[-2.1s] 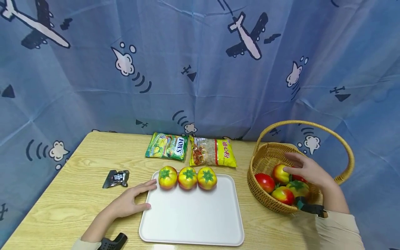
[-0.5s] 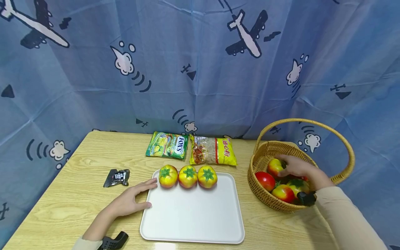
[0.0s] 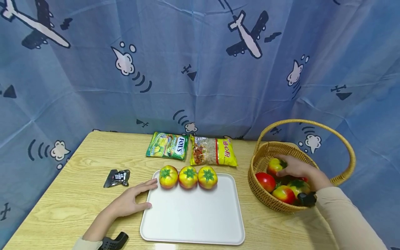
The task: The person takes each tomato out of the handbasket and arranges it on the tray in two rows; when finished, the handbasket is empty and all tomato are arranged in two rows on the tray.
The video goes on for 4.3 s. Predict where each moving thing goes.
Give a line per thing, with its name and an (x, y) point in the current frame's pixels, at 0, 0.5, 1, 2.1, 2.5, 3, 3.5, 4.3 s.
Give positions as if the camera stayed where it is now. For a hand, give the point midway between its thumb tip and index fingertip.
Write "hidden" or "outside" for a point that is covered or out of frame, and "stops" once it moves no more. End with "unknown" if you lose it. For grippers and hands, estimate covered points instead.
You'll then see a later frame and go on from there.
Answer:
yellow-red tomato: (276, 167) (279, 162) (268, 163) (241, 161) (230, 167) (227, 175) (226, 178) (226, 179)
right hand: (279, 165) (280, 160) (274, 159) (245, 159) (235, 165) (232, 172) (231, 175) (237, 168)

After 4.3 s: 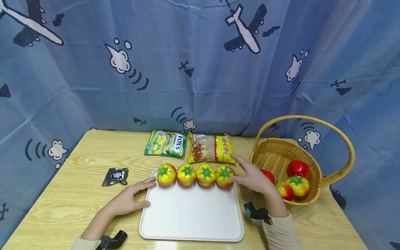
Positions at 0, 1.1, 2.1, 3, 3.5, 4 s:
right hand: (235, 165) (271, 162) (296, 157) (298, 159) (301, 160) (303, 162)

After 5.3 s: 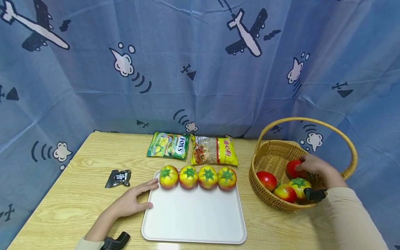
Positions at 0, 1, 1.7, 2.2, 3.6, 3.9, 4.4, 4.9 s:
yellow-red tomato: (296, 169) (289, 166) (283, 154) (275, 155) (194, 178) (176, 189) (165, 205) (163, 209)
right hand: (302, 165) (293, 166) (286, 153) (278, 154) (200, 176) (181, 186) (171, 202) (169, 207)

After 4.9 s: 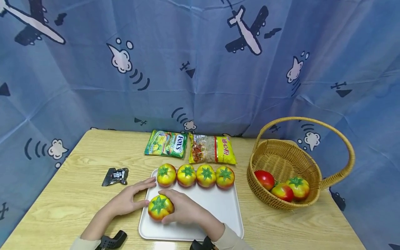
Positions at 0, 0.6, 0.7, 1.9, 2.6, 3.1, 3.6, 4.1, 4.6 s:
yellow-red tomato: (298, 187) (298, 187) (298, 187) (298, 187) (298, 187) (298, 187) (296, 185) (295, 182) (294, 178)
right hand: (167, 205) (168, 205) (169, 205) (224, 171) (297, 169) (298, 173) (300, 179) unknown

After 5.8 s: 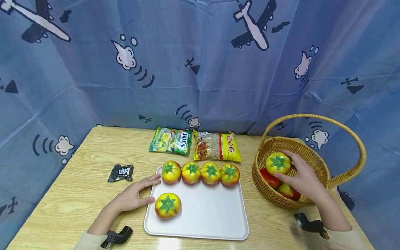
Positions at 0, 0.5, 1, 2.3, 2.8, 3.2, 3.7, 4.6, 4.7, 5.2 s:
yellow-red tomato: (278, 165) (245, 169) (217, 170) (192, 205) (191, 204) stops
right hand: (283, 162) (251, 166) (223, 168) (198, 202) (198, 200) unknown

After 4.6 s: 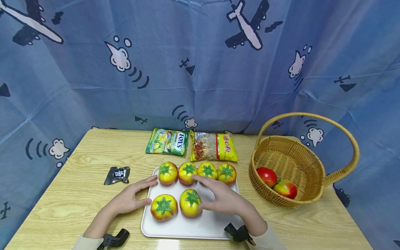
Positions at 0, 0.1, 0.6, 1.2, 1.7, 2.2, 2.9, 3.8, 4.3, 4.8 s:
yellow-red tomato: (286, 189) (286, 189) (286, 189) (286, 189) (286, 189) (284, 187) (285, 186) (287, 169) (268, 167) (246, 177)
right hand: (202, 190) (206, 187) (235, 170) (276, 170) (285, 175) (285, 182) (287, 184) (291, 166) (272, 165) (250, 174)

